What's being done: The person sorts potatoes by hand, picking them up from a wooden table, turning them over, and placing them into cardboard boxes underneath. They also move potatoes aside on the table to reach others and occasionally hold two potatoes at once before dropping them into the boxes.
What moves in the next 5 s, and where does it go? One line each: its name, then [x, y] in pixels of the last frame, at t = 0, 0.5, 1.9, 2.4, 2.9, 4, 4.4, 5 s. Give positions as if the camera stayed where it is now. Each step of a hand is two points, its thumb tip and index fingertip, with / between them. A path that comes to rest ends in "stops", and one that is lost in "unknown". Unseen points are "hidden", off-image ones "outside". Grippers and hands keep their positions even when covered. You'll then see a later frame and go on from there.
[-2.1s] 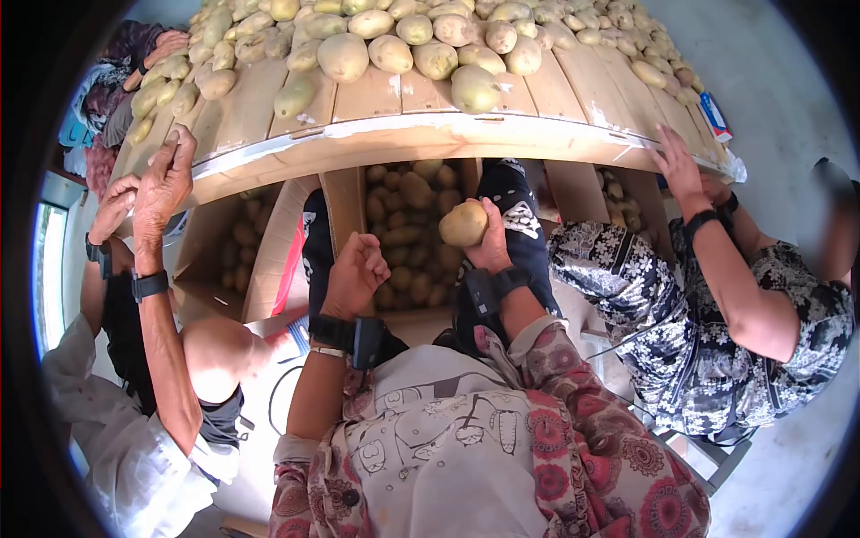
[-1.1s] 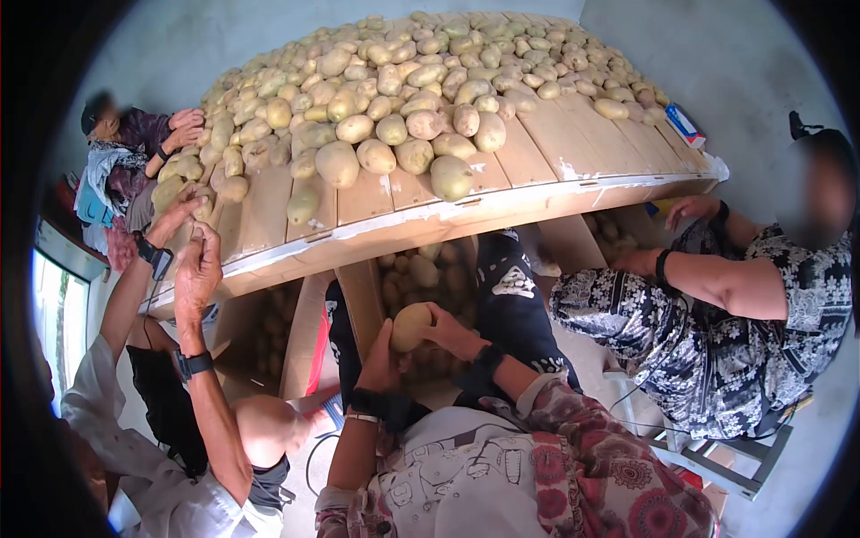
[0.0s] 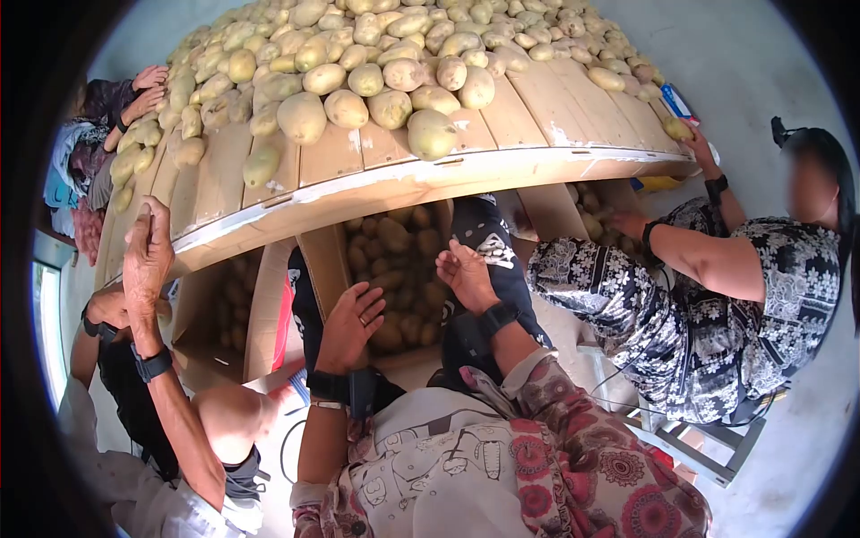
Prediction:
large greenish-yellow potato: [431, 134] [431, 134] [431, 134] [426, 129] [439, 195] [371, 269] [341, 289] [340, 276]
left hand: [348, 292]/[365, 285] [349, 296]/[364, 289] [303, 232]/[303, 230] [286, 220]/[287, 223] [302, 228]/[297, 229] [295, 266]/[336, 244] [306, 293]/[339, 254] [311, 298]/[331, 244]
right hand: [451, 244]/[455, 253] [456, 248]/[452, 250] [449, 165]/[457, 149] [409, 143]/[437, 105] [475, 170]/[418, 163] [378, 255]/[364, 225] [333, 308]/[324, 253] [355, 247]/[331, 248]

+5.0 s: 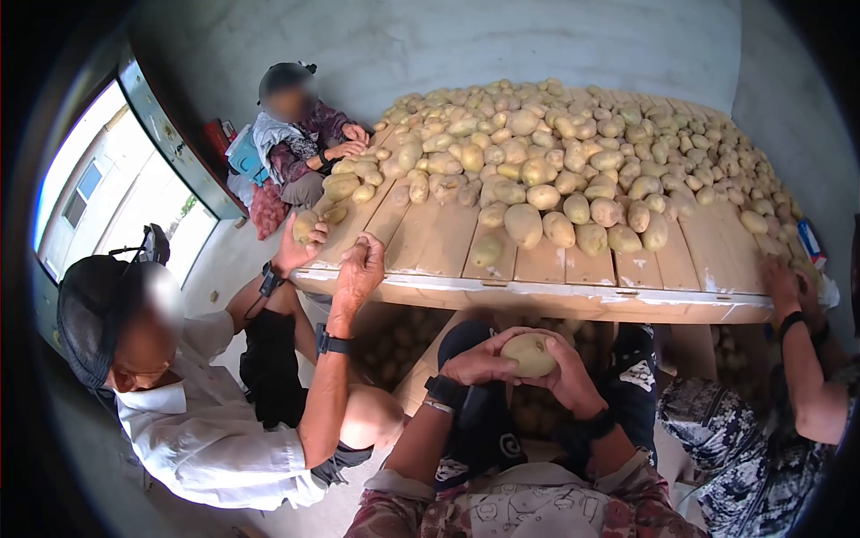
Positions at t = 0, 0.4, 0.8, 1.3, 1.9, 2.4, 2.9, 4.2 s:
large greenish-yellow potato: [529, 355] [520, 364] [517, 362] [523, 359] [539, 349] [547, 353] [541, 355] [569, 349]
left hand: [515, 361]/[533, 331] [509, 362]/[536, 340] [508, 346]/[538, 341] [513, 351]/[538, 332] [509, 326]/[536, 339] [523, 332]/[540, 330] [511, 323]/[538, 340] [520, 343]/[535, 315]
right hand: [553, 338]/[533, 334] [542, 352]/[519, 350] [539, 355]/[516, 350] [541, 357]/[531, 341] [561, 349]/[552, 334] [574, 342]/[555, 339] [564, 345]/[542, 363] [581, 336]/[578, 320]

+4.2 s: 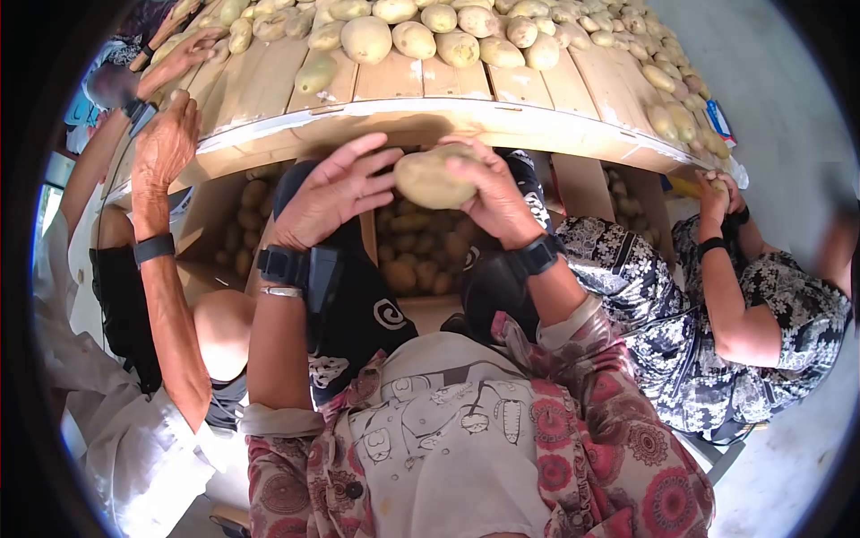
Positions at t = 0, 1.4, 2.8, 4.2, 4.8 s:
large greenish-yellow potato: [437, 178] [480, 203] hidden hidden hidden
left hand: [362, 177]/[381, 138] [284, 182]/[311, 148] [337, 175]/[364, 146] [364, 164]/[396, 146] [368, 162]/[400, 142]
right hand: [453, 158]/[446, 139] [511, 171]/[489, 178] [523, 134]/[518, 130] [519, 18]/[550, 28] [506, 25]/[540, 30]

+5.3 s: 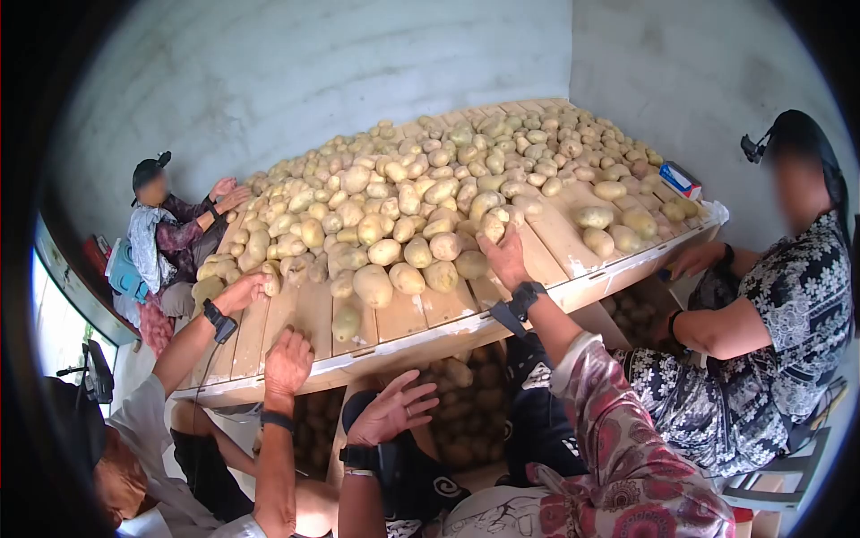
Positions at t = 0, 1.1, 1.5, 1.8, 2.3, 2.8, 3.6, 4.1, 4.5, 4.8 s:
oblong tan potato: [493, 227] [416, 394] [431, 401] [415, 417] [403, 394] [412, 398] [435, 398] hidden hidden hidden
left hand: [398, 393]/[415, 372] [394, 402]/[410, 383] [373, 395]/[395, 373] [386, 411]/[404, 382] [382, 395]/[399, 374] [385, 393]/[400, 380] [395, 398]/[405, 371] [383, 400]/[398, 375] unknown
right hand: [476, 239]/[494, 228] [414, 375]/[401, 376] [439, 395]/[426, 389] [428, 414]/[415, 403] [423, 392]/[406, 381] [434, 382]/[421, 404] [443, 384]/[435, 378] [492, 357]/[486, 358] [469, 389]/[464, 389] [445, 321]/[441, 315]

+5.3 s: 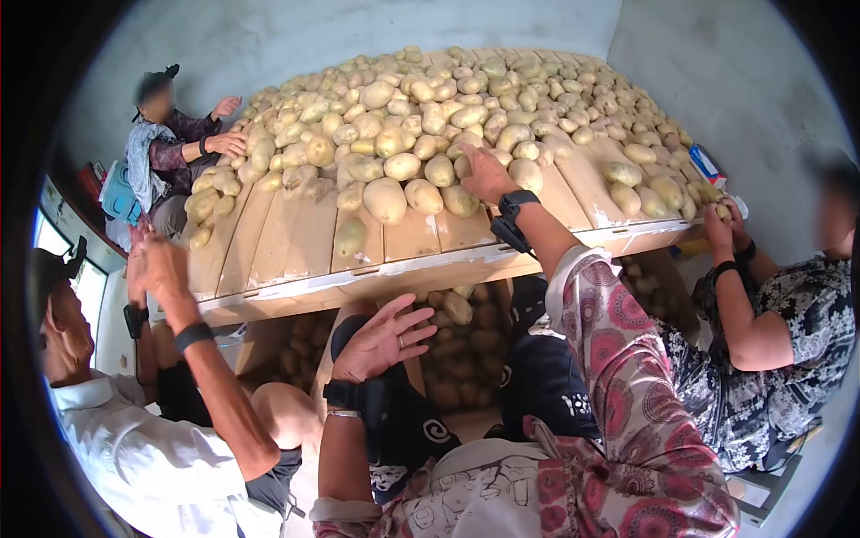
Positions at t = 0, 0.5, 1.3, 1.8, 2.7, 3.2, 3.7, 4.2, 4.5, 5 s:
pinkish-tan potato: [468, 167] [470, 166] [458, 342] [404, 352] [404, 341] [413, 325] [416, 326] [410, 337] [428, 341] hidden
left hand: [390, 321]/[412, 297] [391, 319]/[416, 299] [400, 325]/[425, 308] [381, 316]/[416, 325] [381, 321]/[417, 324] [389, 327]/[392, 299] [391, 330]/[391, 293] [334, 302]/[380, 285] [346, 301]/[402, 291] unknown
right hand: [466, 179]/[463, 146] [459, 177]/[468, 148] [466, 322]/[450, 320] [398, 363]/[394, 329] [397, 308]/[392, 296] [432, 318]/[422, 306] [439, 334]/[430, 308] [433, 345]/[426, 324] [433, 344]/[425, 320] [500, 315]/[495, 309]

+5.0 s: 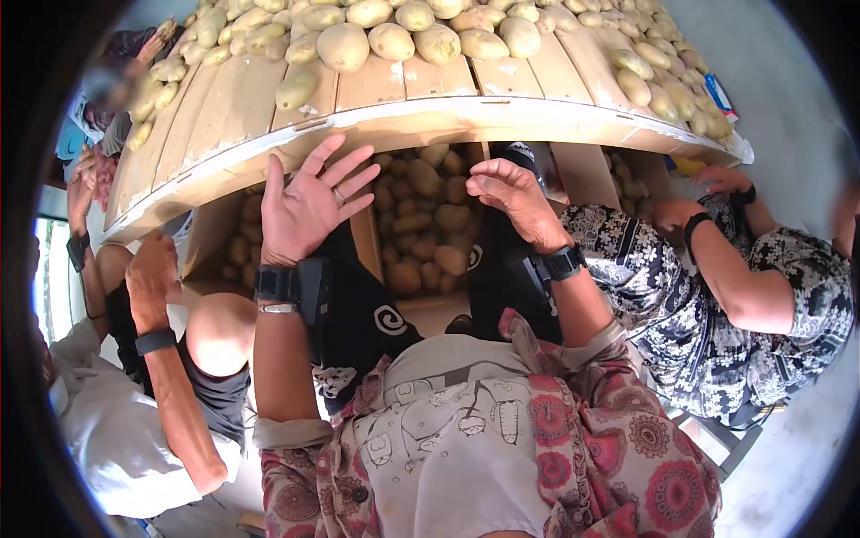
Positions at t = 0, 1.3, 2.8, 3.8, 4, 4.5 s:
smooth yellow-green potato: [414, 16] [411, 9] [379, 187] [376, 186] [381, 192] [425, 219]
right hand: [476, 181]/[469, 173] [390, 22]/[424, 1] [415, 172]/[399, 160] [422, 174]/[405, 163] [431, 173]/[403, 176] [423, 204]/[419, 196]

